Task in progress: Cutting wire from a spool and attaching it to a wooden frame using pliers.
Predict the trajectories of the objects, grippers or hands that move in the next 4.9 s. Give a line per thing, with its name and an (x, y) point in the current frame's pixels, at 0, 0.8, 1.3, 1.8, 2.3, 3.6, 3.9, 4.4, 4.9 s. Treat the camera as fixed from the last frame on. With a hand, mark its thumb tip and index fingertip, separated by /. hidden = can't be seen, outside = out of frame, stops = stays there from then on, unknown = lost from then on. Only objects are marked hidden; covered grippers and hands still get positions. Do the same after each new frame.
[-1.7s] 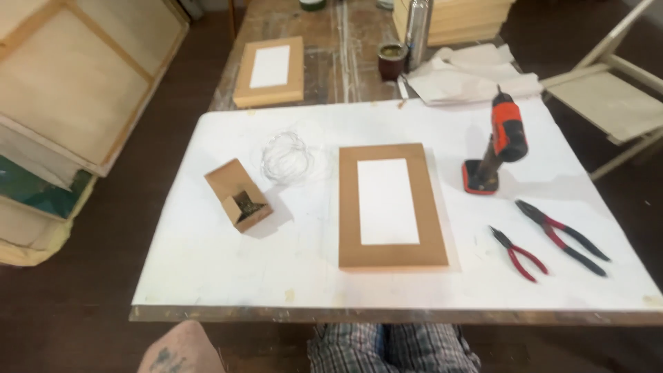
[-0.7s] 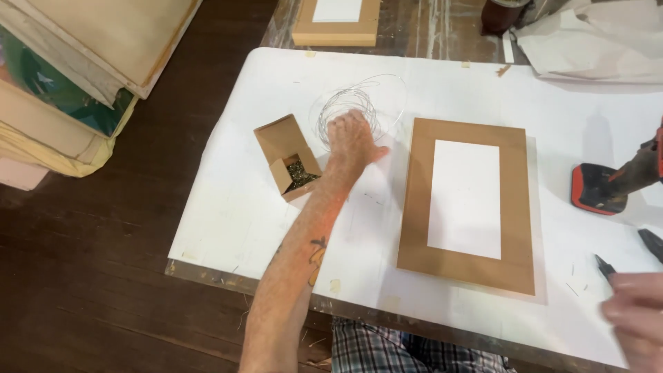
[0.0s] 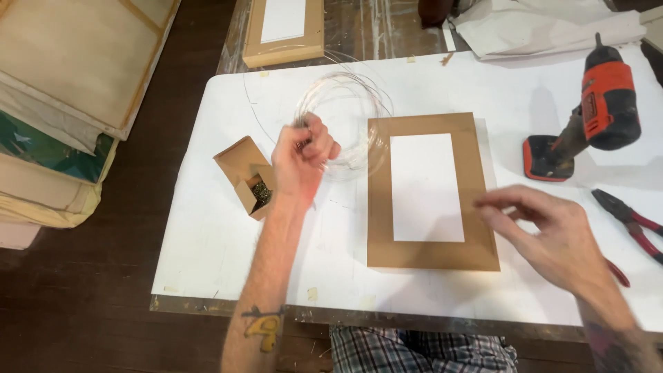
coil of thin silver wire: (342, 122) (377, 186) (384, 182) (366, 172) (367, 188) (384, 195) (387, 203) (398, 208) (401, 208)
left hand: (309, 133)/(313, 138) (341, 179)/(327, 206) (357, 177)/(350, 211) (308, 184)/(322, 219) (286, 215)/(318, 245) (340, 208)/(336, 215) (332, 222)/(331, 235) (314, 227)/(352, 238) (340, 227)/(354, 242)
right hand: (487, 212)/(478, 209) (476, 180)/(451, 151) (398, 260)/(392, 248) (423, 270)/(421, 270) (428, 242)/(430, 230) (461, 227)/(455, 220) (475, 235)/(468, 227) (491, 235)/(488, 225) (471, 221)/(474, 204)

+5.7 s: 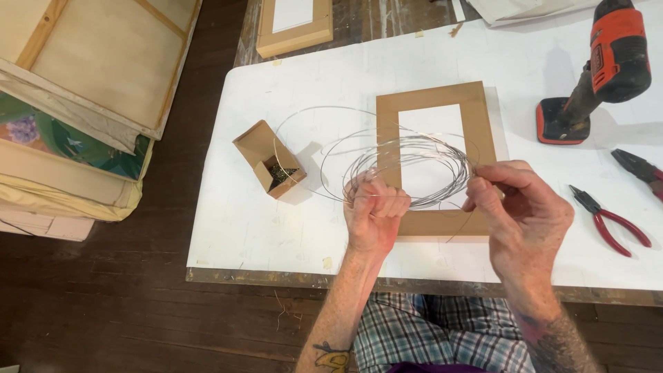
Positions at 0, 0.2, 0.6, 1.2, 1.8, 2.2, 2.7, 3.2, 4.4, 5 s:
coil of thin silver wire: (406, 173) (406, 174) (410, 170) (413, 173) (407, 168) (391, 166) (382, 173) (372, 174) (358, 161) (359, 157)
left hand: (380, 190)/(377, 209) (368, 182)/(362, 208) (374, 172)/(364, 206) (378, 177)/(364, 206) (371, 173)/(378, 180) (372, 153)/(350, 181) (371, 165)/(343, 188) (352, 208)/(371, 145) (327, 162)/(332, 169) (368, 219)/(378, 218)
right hand: (473, 182)/(477, 173) (471, 203)/(484, 181) (483, 208)/(488, 198) (469, 217)/(476, 208) (472, 195)/(474, 181) (433, 125)/(433, 127) (450, 73)/(448, 81) (511, 29)/(505, 43) (465, 207)/(450, 199) (427, 216)/(422, 212)

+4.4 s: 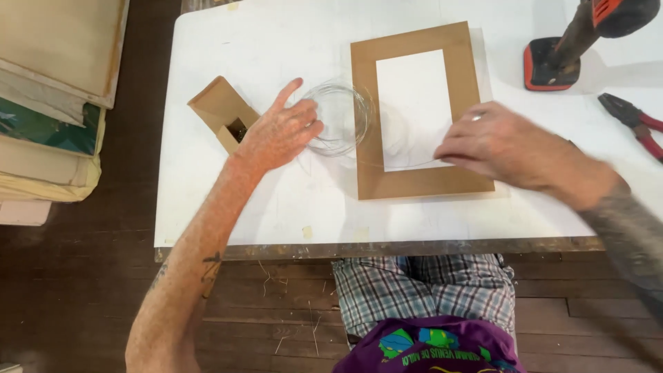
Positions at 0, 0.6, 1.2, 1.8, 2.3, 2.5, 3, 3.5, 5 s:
coil of thin silver wire: (334, 119) (334, 115) (334, 115) (334, 115) (334, 115) (334, 115) (334, 115) (334, 115) (304, 129)
small red-handled pliers: (600, 172) (600, 172) (600, 172) (600, 172) (600, 172) (600, 172) (600, 172) (600, 172) (352, 190)
left hand: (299, 122)/(306, 130) (348, 183)/(359, 182) (336, 178)/(351, 165) (340, 183)/(348, 175) (338, 178)/(345, 174) (337, 177)/(343, 174) (329, 170)/(335, 170) (332, 173)/(339, 169) (347, 152)/(349, 149)
right hand: (452, 164)/(436, 156) (411, 176)/(406, 172) (490, 162)/(484, 162) (495, 166)/(497, 170) (499, 170)/(502, 166) (495, 166)/(495, 159) (494, 163)/(498, 161) (500, 168)/(500, 167) (370, 190)/(363, 203)

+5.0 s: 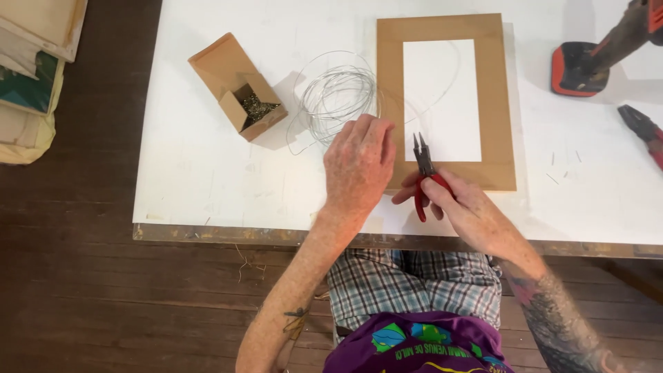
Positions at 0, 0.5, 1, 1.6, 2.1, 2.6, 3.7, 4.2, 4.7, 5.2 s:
coil of thin silver wire: (338, 104) (338, 101) (334, 99) (334, 95) (327, 59) stops
small red-handled pliers: (427, 174) (408, 147) (402, 136) (427, 121) (418, 141) (471, 121) (643, 178) (643, 194) stops
short length of silver wire: hidden hidden (417, 98) (400, 84) (377, 115) (479, 39) (481, 155) (493, 175) (447, 166) (448, 170)
left hand: (385, 134)/(389, 131) (382, 129)/(389, 118) (381, 122)/(379, 120) (371, 115)/(368, 113) (361, 110)/(351, 108) (351, 92)/(354, 84) (486, 164)/(499, 161) (464, 185)/(467, 182) (389, 165)/(383, 162) (378, 167)/(373, 168)
right hand: (419, 177)/(399, 191) (405, 156)/(407, 164) (394, 139)/(409, 147) (423, 120)/(412, 141) (371, 135)/(381, 131) (422, 112)/(428, 107) (628, 184)/(646, 163) (526, 172)/(517, 162) (517, 156)/(511, 157) (517, 163)/(516, 166)

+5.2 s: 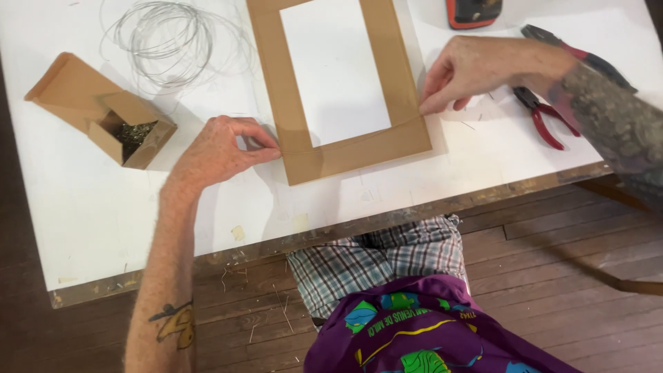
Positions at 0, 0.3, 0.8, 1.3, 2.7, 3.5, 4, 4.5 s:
right hand: (423, 112)/(425, 114) (427, 118)/(433, 121) (421, 110)/(435, 112) (423, 110)/(433, 112) (416, 106)/(423, 117) (422, 117)/(436, 120) (423, 118)/(437, 124) (415, 129)/(426, 115)

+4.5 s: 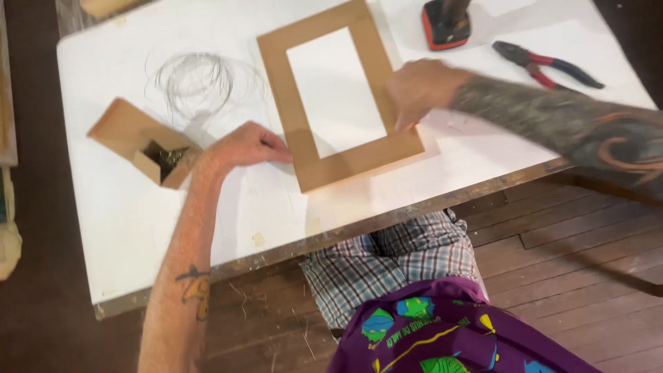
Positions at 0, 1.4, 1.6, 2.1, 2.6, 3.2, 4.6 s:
small red-handled pliers: hidden (513, 105) (520, 103) (409, 148) (387, 156) (385, 153) (383, 160)
short length of silver wire: (347, 150) (344, 49) (338, 61) (374, 67) (401, 37) (412, 51) (413, 53)
left hand: (291, 159)/(291, 159) (370, 143)/(361, 114) (353, 125)/(336, 84) (353, 123)/(347, 81) (352, 125)/(350, 90) (344, 126)/(348, 98) (359, 139)/(353, 109)
right hand: (408, 132)/(416, 119) (514, 116)/(529, 94) (515, 113)/(527, 102) (404, 151)/(386, 145) (389, 164)/(375, 139) (383, 158)/(386, 152) (379, 163)/(378, 157)

